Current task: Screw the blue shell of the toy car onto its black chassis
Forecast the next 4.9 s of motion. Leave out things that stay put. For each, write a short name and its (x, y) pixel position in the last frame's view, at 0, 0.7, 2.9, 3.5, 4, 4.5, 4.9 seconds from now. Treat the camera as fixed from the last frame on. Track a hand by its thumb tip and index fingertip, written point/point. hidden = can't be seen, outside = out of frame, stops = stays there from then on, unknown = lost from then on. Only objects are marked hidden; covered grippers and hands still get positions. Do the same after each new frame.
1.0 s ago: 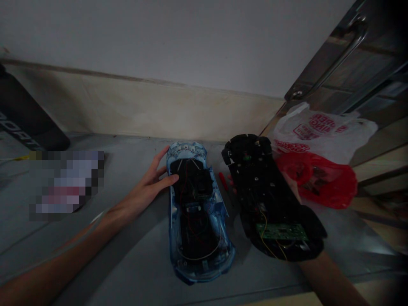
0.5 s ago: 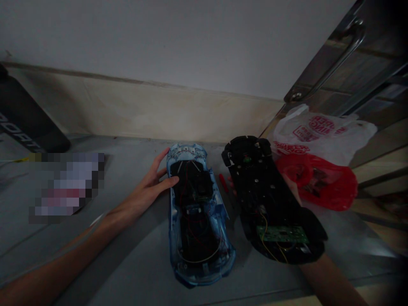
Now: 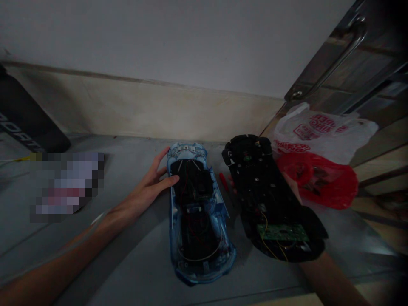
black toy car chassis: (270, 198) (270, 198) hidden (194, 213) (193, 213) (195, 214) (199, 212)
left hand: (179, 176)/(170, 147) (179, 177)/(170, 148) (179, 182)/(169, 149) (176, 185)/(171, 148) (173, 178)/(171, 150) stops

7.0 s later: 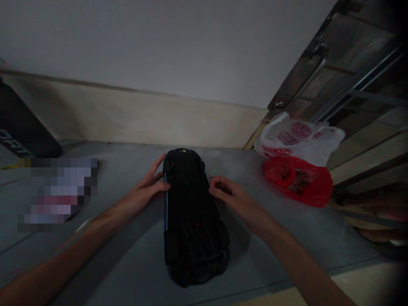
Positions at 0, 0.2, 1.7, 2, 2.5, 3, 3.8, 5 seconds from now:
right hand: (207, 188)/(210, 192) (213, 188)/(214, 192) (247, 186)/(246, 188) (247, 189)/(247, 193) (245, 190)/(246, 193) (243, 190)/(242, 193) (245, 191)/(244, 194) (173, 196)/(173, 197)

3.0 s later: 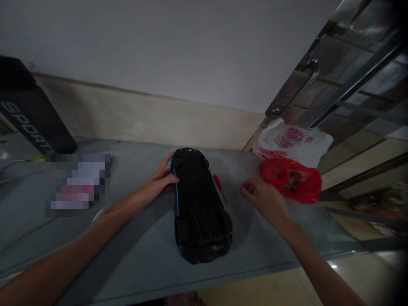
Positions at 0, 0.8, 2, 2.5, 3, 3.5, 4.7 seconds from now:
small red-handled screwdriver: (219, 186) (219, 186) hidden hidden (218, 182) (226, 168) (224, 172)
right hand: (244, 187)/(243, 190) (245, 188)/(244, 191) (184, 187)/(183, 188) (181, 187)/(179, 188) (216, 180)/(212, 175) (231, 161)/(233, 159) (223, 168)/(221, 170)

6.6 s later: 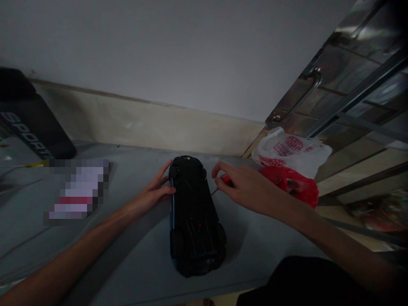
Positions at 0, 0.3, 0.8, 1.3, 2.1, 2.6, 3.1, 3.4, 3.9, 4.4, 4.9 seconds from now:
small red-handled screwdriver: (224, 182) (226, 183) (224, 183) (225, 184) (225, 184) (226, 185) (226, 185) (226, 185) (223, 179) (187, 184) (185, 184)
right hand: (218, 182)/(214, 178) (219, 184)/(216, 185) (218, 185)/(214, 181) (220, 186)/(216, 183) (217, 187)/(211, 182) (219, 186)/(214, 183) (218, 187)/(212, 183) (219, 187)/(213, 181) (212, 177)/(211, 176) (176, 186)/(175, 182) (176, 184)/(173, 181)

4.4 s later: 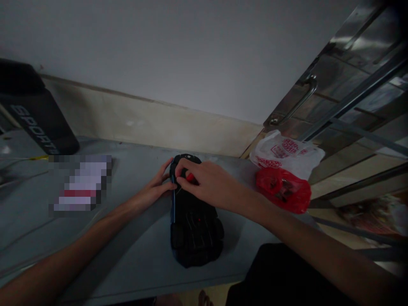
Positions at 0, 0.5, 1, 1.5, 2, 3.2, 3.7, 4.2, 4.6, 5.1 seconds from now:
small red-handled screwdriver: (188, 179) (187, 179) (185, 179) hidden hidden (173, 179) (178, 181) (178, 180) (179, 179) (182, 181)
left hand: (178, 184)/(173, 158) (178, 184)/(174, 158) (179, 184)/(175, 159) (179, 184)/(178, 164) (177, 186)/(177, 162) (175, 186)/(180, 177) (175, 183)/(179, 172) (175, 183)/(179, 170) (176, 183)/(176, 165) (179, 182)/(175, 162)
right hand: (178, 181)/(177, 178) (178, 179)/(175, 177) (176, 178)/(177, 176) (169, 184)/(169, 175) (173, 190)/(172, 179) (164, 181)/(163, 176) (169, 181)/(160, 172) unknown

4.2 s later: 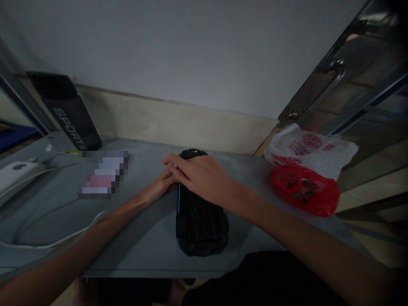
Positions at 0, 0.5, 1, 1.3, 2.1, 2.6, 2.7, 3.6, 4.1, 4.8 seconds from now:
small red-handled screwdriver: (184, 170) (185, 170) (187, 172) (185, 170) (187, 169) (189, 169) (188, 171) (184, 172) (184, 169) (204, 163)
left hand: (182, 175)/(187, 164) (183, 175)/(184, 159) (185, 174)/(183, 156) (185, 174)/(185, 159) (184, 176)/(186, 161) (184, 176)/(186, 158) (184, 177)/(186, 158) (182, 176)/(183, 159) (181, 176)/(182, 157) (184, 177)/(181, 153)

